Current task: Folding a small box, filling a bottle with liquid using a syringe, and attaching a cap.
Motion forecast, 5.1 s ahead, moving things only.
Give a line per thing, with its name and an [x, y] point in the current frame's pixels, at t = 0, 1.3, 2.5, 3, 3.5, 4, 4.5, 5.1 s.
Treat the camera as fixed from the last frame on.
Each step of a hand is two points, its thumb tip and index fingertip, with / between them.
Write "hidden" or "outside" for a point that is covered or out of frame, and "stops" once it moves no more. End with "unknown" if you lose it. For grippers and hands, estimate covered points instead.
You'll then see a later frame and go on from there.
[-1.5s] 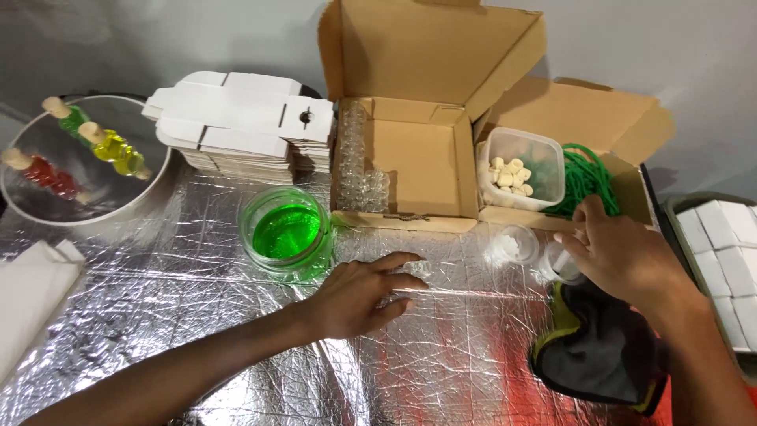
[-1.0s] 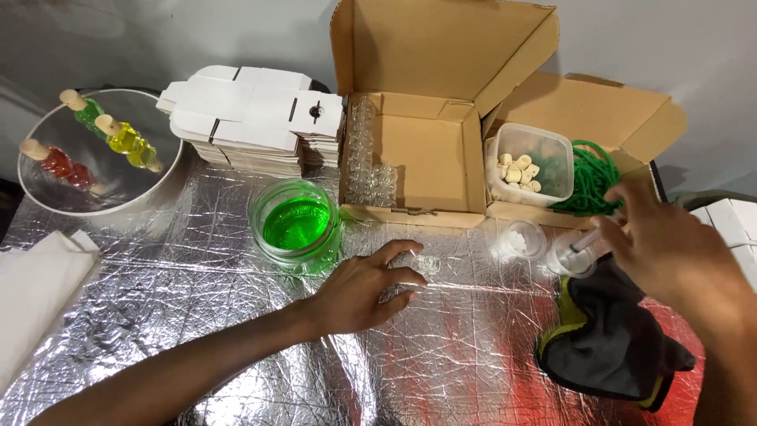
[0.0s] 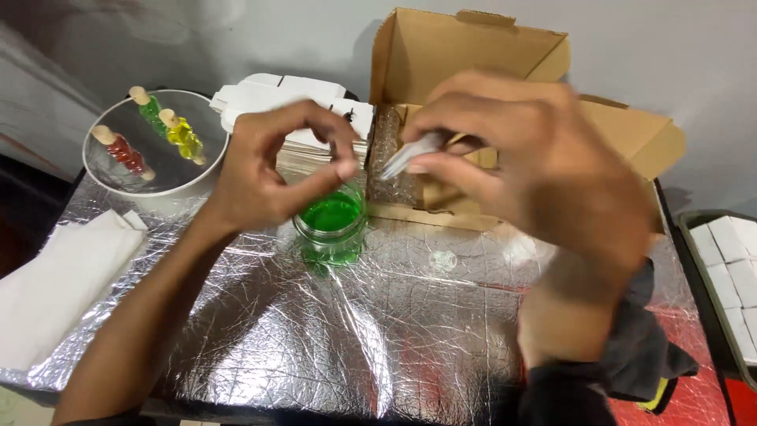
clear plastic syringe: [409, 155] [320, 182] [319, 183] [319, 182] [321, 183] [325, 183] stops
left hand: [346, 167]/[348, 154] [328, 201]/[311, 144] [327, 207]/[320, 158] [324, 207]/[319, 158] [327, 209]/[322, 155] [330, 212]/[326, 159] [330, 213]/[327, 164] [330, 216]/[326, 179]
right hand: [408, 178]/[409, 137] [328, 193]/[327, 190] [326, 196]/[329, 193] [325, 187]/[328, 184] [324, 194]/[323, 189] [331, 201]/[324, 193] [330, 197]/[326, 193] [331, 194]/[326, 192]

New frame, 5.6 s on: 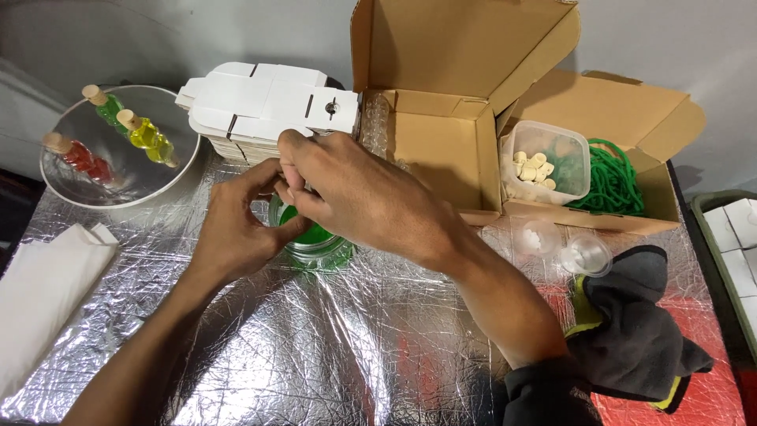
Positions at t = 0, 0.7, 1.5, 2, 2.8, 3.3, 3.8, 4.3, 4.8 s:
clear plastic syringe: [305, 189] hidden hidden hidden hidden hidden hidden [301, 175] [339, 204]
left hand: [315, 221]/[307, 188] [309, 220]/[309, 185] [308, 226]/[308, 190] [311, 221]/[309, 190] [311, 222]/[310, 186] [309, 221]/[311, 193] [309, 219]/[307, 193] [319, 224]/[310, 192] [269, 197]/[281, 160]
right hand: [304, 196]/[299, 196] [280, 188]/[290, 193] [288, 199]/[296, 208] [287, 193]/[296, 201] [285, 189]/[293, 192] [284, 188]/[291, 192] [282, 187]/[290, 191] [283, 192]/[293, 183] [341, 205]/[336, 200]

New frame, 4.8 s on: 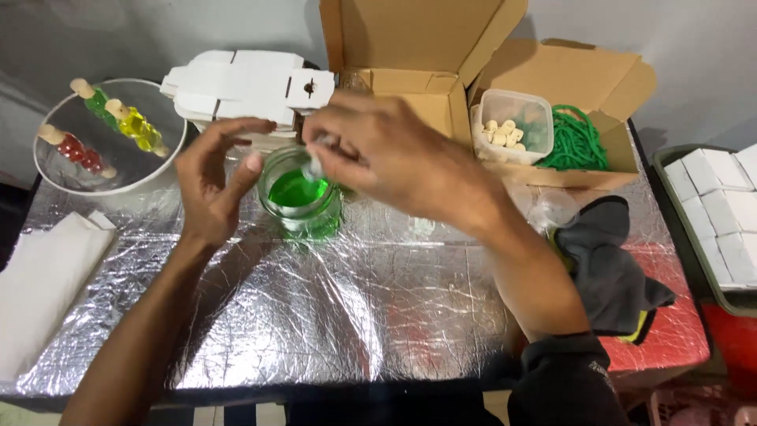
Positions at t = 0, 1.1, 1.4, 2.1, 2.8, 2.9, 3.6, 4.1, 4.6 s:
clear plastic syringe: [318, 159] [445, 192] [446, 197] [446, 200] [442, 207] stops
left hand: [255, 157]/[264, 128] [394, 245]/[399, 221] [411, 225]/[420, 198] [436, 225]/[450, 211] [431, 226]/[445, 224] [430, 226]/[443, 222] [429, 223]/[442, 217] [438, 245]/[419, 235] [439, 234]/[437, 231]
right hand: [319, 159]/[315, 156] [463, 150]/[455, 145] [459, 165]/[450, 153] [455, 175]/[444, 164] [457, 188]/[452, 179] [451, 185]/[450, 178] [448, 187]/[453, 188] [458, 191]/[455, 181] [449, 197]/[428, 194]

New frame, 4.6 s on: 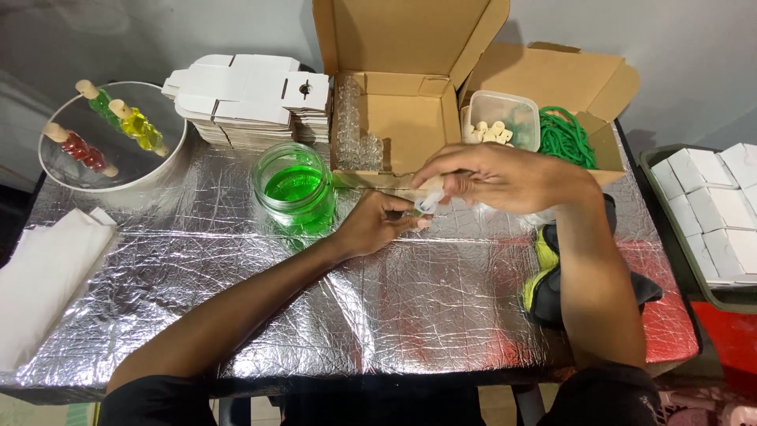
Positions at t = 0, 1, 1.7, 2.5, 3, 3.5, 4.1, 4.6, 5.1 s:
clear plastic syringe: [429, 200] [429, 189] [439, 161] stops
left hand: [428, 226]/[427, 224] [418, 236]/[421, 214] [418, 215]/[417, 196] stops
right hand: [432, 184]/[414, 185] [434, 154]/[413, 198] [457, 103]/[425, 155] [454, 107]/[425, 153] [459, 98]/[427, 147] stops

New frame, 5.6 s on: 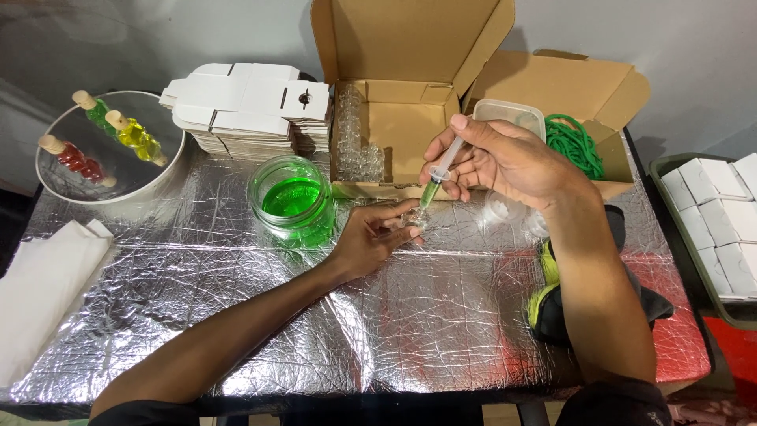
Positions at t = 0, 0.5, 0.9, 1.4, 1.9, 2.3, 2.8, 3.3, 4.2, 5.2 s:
right hand: [458, 117]/[427, 156] [457, 119]/[425, 155] [456, 122]/[427, 155] [454, 124]/[426, 154] [453, 126]/[427, 156] [453, 126]/[428, 156] [453, 128]/[429, 155] [450, 130]/[428, 154] [451, 138]/[428, 158] [445, 141]/[429, 159]

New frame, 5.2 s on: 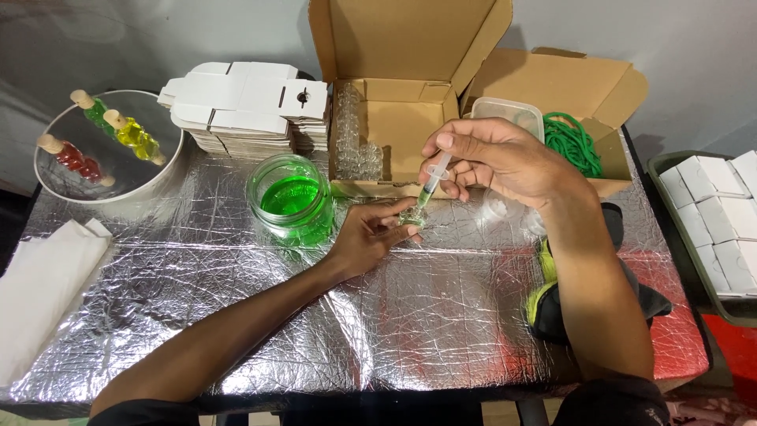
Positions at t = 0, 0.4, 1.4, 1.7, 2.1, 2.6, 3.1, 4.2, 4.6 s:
clear plastic syringe: [434, 176] [433, 177] [429, 182] [427, 183] [426, 185] [427, 185] [427, 187] [427, 182] [446, 167]
right hand: [443, 139]/[427, 157] [441, 141]/[426, 157] [434, 146]/[419, 164] [430, 148]/[417, 164] [430, 152]/[419, 164] [428, 155]/[416, 166] [425, 157]/[414, 166] [429, 159]/[421, 165] [460, 159]/[444, 145]

